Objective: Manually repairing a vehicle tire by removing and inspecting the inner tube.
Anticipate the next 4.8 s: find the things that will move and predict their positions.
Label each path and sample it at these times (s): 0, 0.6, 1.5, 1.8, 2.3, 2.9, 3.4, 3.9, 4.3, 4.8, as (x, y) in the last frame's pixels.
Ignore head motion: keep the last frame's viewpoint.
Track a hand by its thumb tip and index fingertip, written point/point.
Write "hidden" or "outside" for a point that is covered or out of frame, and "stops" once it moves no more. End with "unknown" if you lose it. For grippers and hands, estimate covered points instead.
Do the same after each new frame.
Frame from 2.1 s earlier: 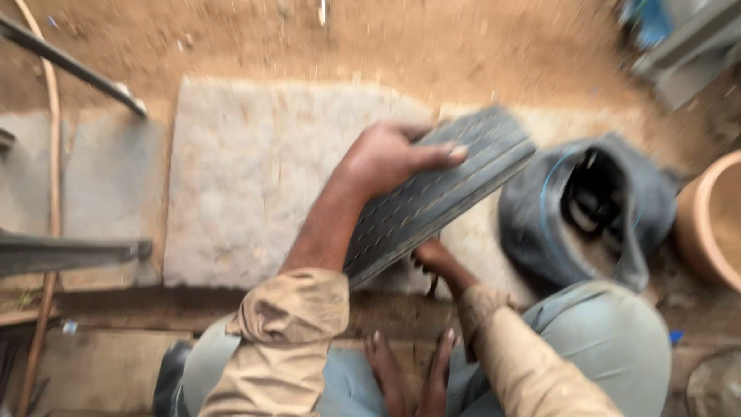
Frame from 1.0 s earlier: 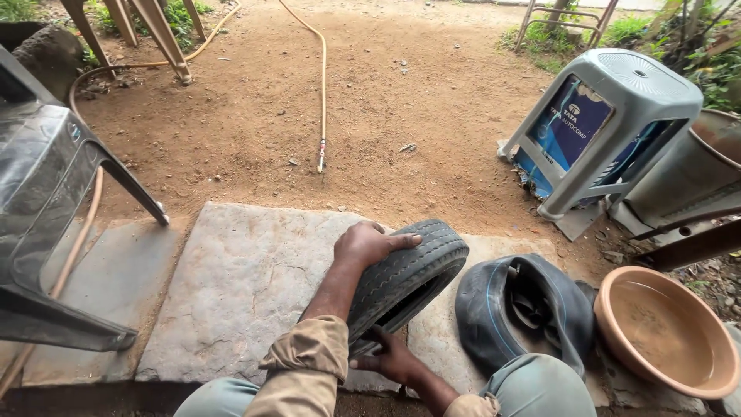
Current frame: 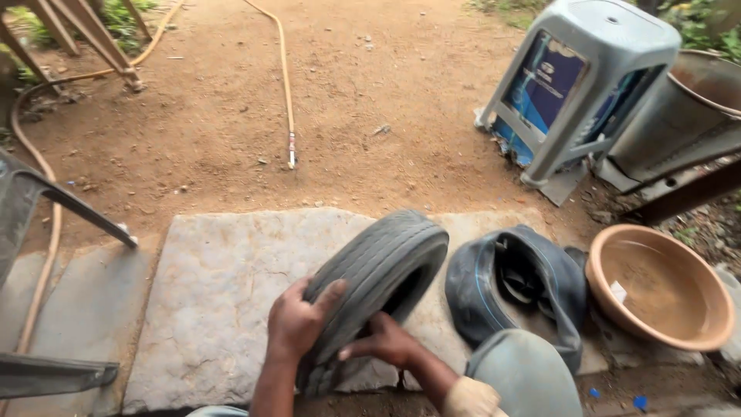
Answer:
small tire on silver rim: (373, 295) (366, 300) (394, 303) (396, 303) (395, 310) (390, 311) (384, 301) (364, 333) (361, 353) (352, 317)
left hand: (342, 286)/(316, 280) (353, 244)/(331, 246) (396, 257)/(370, 247) (402, 262)/(378, 255) (393, 273)/(376, 263) (392, 279)/(370, 262) (391, 273)/(373, 260) (367, 303)/(363, 284) (345, 355)/(345, 306) (271, 265)/(237, 263)
right hand: (345, 351)/(338, 314) (384, 299)/(373, 303) (388, 355)/(387, 369) (388, 373)/(383, 375) (385, 389)/(384, 383) (384, 371)/(381, 376) (374, 348)/(369, 368) (458, 332)/(458, 336) (471, 296)/(467, 279) (448, 262)/(438, 257)

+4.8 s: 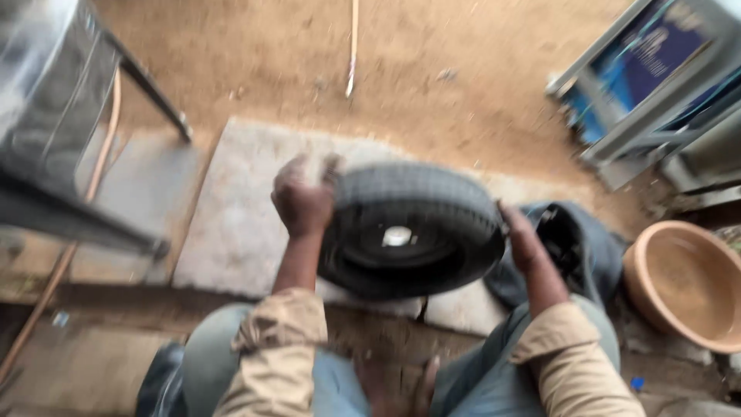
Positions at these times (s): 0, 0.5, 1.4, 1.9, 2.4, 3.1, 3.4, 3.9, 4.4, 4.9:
small tire on silver rim: (410, 232) (400, 209) (404, 232) (401, 240) stops
black inner tube with blue stripe: (565, 255) (565, 255) (565, 255) (549, 268) (564, 256) (576, 149) (403, 218) (392, 221) (392, 222) (428, 209)
left hand: (342, 169)/(306, 163) (325, 243)/(323, 266) (375, 248)/(348, 252) (408, 266)/(384, 251) (418, 262)/(395, 247) (374, 209)/(364, 213) (356, 249)/(324, 233) (343, 257)/(303, 240) (333, 251)/(334, 258) (335, 161)/(342, 157)
right hand: (501, 208)/(488, 203) (481, 211)/(476, 200) (453, 251)/(457, 260) (520, 282)/(537, 282) (549, 266)/(549, 279) (644, 154)/(626, 146) (514, 249)/(496, 260) (460, 263)/(466, 238) (446, 274)/(434, 261) (538, 159)/(527, 156)

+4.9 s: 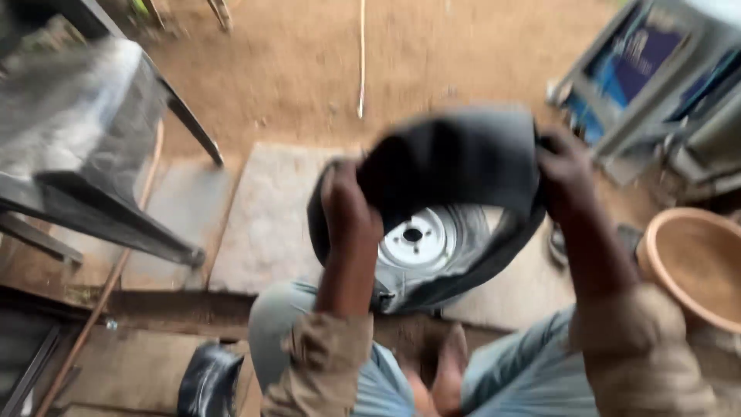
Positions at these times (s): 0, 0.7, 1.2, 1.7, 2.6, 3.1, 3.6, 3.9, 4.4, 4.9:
black inner tube with blue stripe: (431, 203) (422, 267) (424, 229) (420, 229) (439, 243) (701, 285) (724, 413) (723, 393) (652, 318) (450, 222)
left hand: (351, 167)/(356, 164) (376, 267)/(343, 252) (347, 225)/(327, 225) (423, 294)/(414, 268) (471, 267)/(450, 270) (739, 296)/(702, 287) (726, 384)/(697, 372) (702, 353)/(685, 353) (672, 271)/(642, 275) (491, 216)/(471, 225)
right hand: (521, 157)/(513, 157) (474, 263)/(479, 273) (497, 225)/(515, 221) (445, 261)/(470, 232) (503, 246)/(513, 231) outside/(720, 366) outside outside outside outside

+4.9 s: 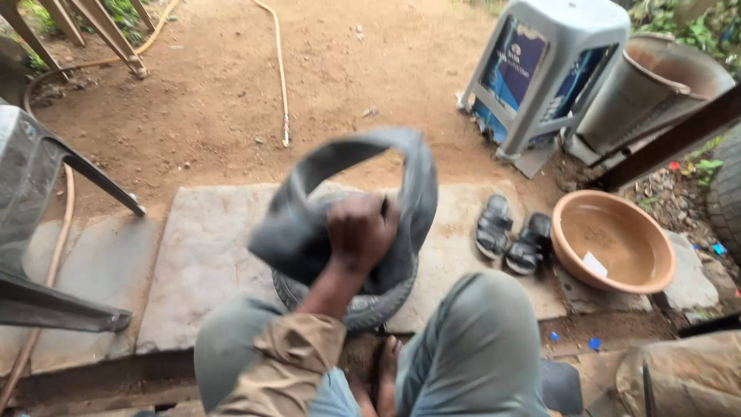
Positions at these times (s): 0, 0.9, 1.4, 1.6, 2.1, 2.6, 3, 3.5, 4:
black inner tube with blue stripe: (350, 214) (359, 233) (348, 235) (348, 238) (344, 246) (344, 246) (344, 245) (337, 249) (333, 232)
large metal scissors: hidden (403, 262) (433, 258) (430, 246) (420, 242) (404, 231) (391, 241) (399, 259) (420, 233)
left hand: (394, 204)/(378, 216) (325, 248)/(284, 244) (291, 243)/(265, 245) (344, 244)/(324, 234) (380, 275)/(363, 277) (375, 269)/(363, 275) (371, 269)/(363, 272) (380, 274)/(365, 272) (356, 225)/(350, 235)
right hand: (652, 388)/(665, 394) (392, 266)/(411, 268) (418, 265)/(436, 265) (421, 257)/(432, 256) (409, 248)/(422, 235) (405, 252)/(415, 238) (387, 268)/(396, 260) (395, 281)/(408, 290) (398, 258)/(404, 267)

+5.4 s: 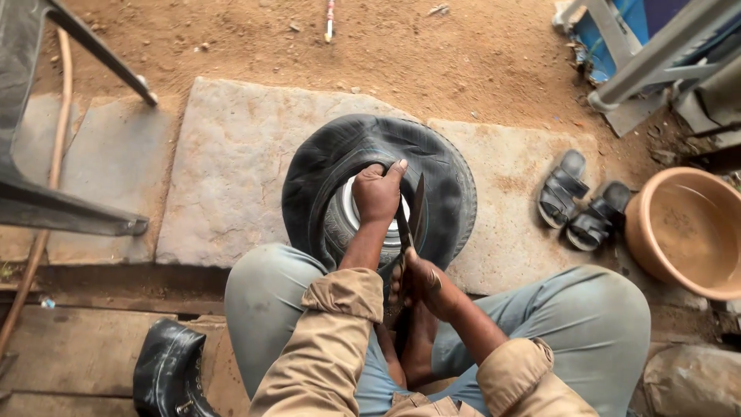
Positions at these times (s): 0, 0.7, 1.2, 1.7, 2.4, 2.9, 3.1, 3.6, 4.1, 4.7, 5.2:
black inner tube with blue stripe: (373, 191) (383, 194) (387, 146) (384, 164) (376, 168) (368, 171) (363, 170) (368, 168) (370, 176) (374, 175) (406, 89)
large metal scissors: (408, 229) (424, 217) (433, 201) (427, 212) (427, 208) (425, 212) (423, 210) (427, 208) (422, 219) (422, 214) (417, 182)
left hand: (405, 161)/(394, 184) (416, 163)/(400, 163) (439, 139)/(419, 127) (425, 154)/(407, 145) (424, 159)/(409, 157) (423, 167)/(409, 188) (418, 162)/(405, 186) (424, 168)/(403, 189) (419, 168)/(398, 189) (415, 181)/(400, 176) (432, 120)/(416, 86)
right hand: (415, 250)/(396, 277) (440, 225)/(413, 258) (453, 221)/(405, 248) (434, 224)/(400, 251) (443, 224)/(408, 256) (440, 226)/(405, 259) (439, 228)/(400, 258) (439, 224)/(408, 259) (410, 245)/(417, 265) (420, 241)/(410, 264) (438, 207)/(409, 230)

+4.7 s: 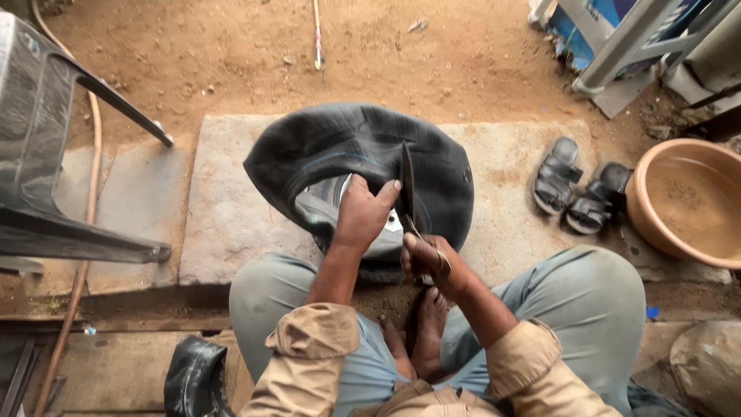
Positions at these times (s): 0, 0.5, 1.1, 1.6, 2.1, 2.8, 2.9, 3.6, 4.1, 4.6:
black inner tube with blue stripe: (361, 183) (377, 105) (372, 197) (375, 196) (371, 196) (362, 200) (365, 200) (356, 200) stops
large metal scissors: (411, 214) (392, 181) (414, 230) (420, 230) (412, 240) (398, 236) (397, 238) (387, 236) stops
left hand: (398, 184)/(386, 182) (402, 127)/(387, 101) (417, 214)/(406, 216) (415, 215)/(408, 217) (408, 215)/(399, 216) (390, 218)/(385, 225) (388, 220)/(383, 227) (379, 221)/(372, 229) (376, 219)/(369, 230) (373, 222)/(366, 234)
right hand: (411, 239)/(406, 262) (412, 200)/(391, 224) (421, 240)/(407, 267) (436, 231)/(404, 258) (402, 258)/(407, 274) (397, 260)/(402, 273) (395, 262)/(401, 273) (382, 259)/(391, 268) (394, 245)/(383, 271) (392, 262)/(398, 272)

